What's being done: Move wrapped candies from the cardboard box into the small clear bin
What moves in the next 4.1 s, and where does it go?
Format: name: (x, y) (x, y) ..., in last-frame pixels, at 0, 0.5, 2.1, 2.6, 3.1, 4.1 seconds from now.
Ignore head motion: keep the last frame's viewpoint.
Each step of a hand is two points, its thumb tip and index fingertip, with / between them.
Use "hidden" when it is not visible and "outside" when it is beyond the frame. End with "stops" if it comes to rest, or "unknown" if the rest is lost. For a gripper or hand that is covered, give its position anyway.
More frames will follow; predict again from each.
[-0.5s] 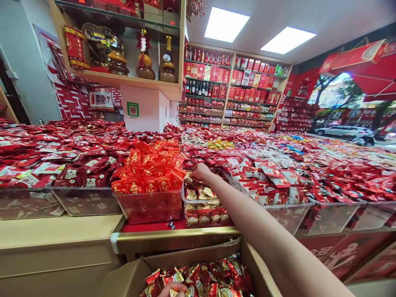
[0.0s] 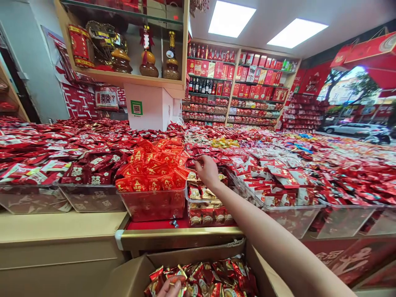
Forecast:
red and gold wrapped candy: hidden (178, 285) (175, 266) (203, 172) hidden hidden
right hand: (196, 165)/(196, 164) outside/(184, 289) (195, 266)/(182, 255) (208, 170)/(205, 171) (212, 168)/(208, 167) (184, 272)/(191, 276)

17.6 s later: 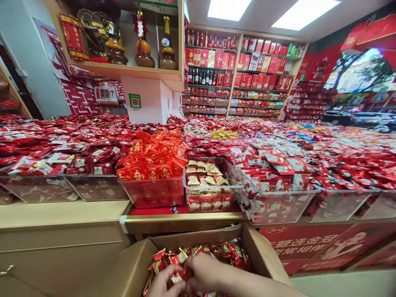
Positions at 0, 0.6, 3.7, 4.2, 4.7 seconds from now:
red and gold wrapped candy: (185, 271) (188, 238) (182, 261) (178, 259) (183, 260)
left hand: (182, 273)/(182, 266) (180, 244)/(183, 251) unknown
right hand: (189, 285)/(190, 276) (194, 238)/(193, 236) (186, 261)/(189, 266) (185, 262)/(187, 266) (187, 258)/(188, 263)

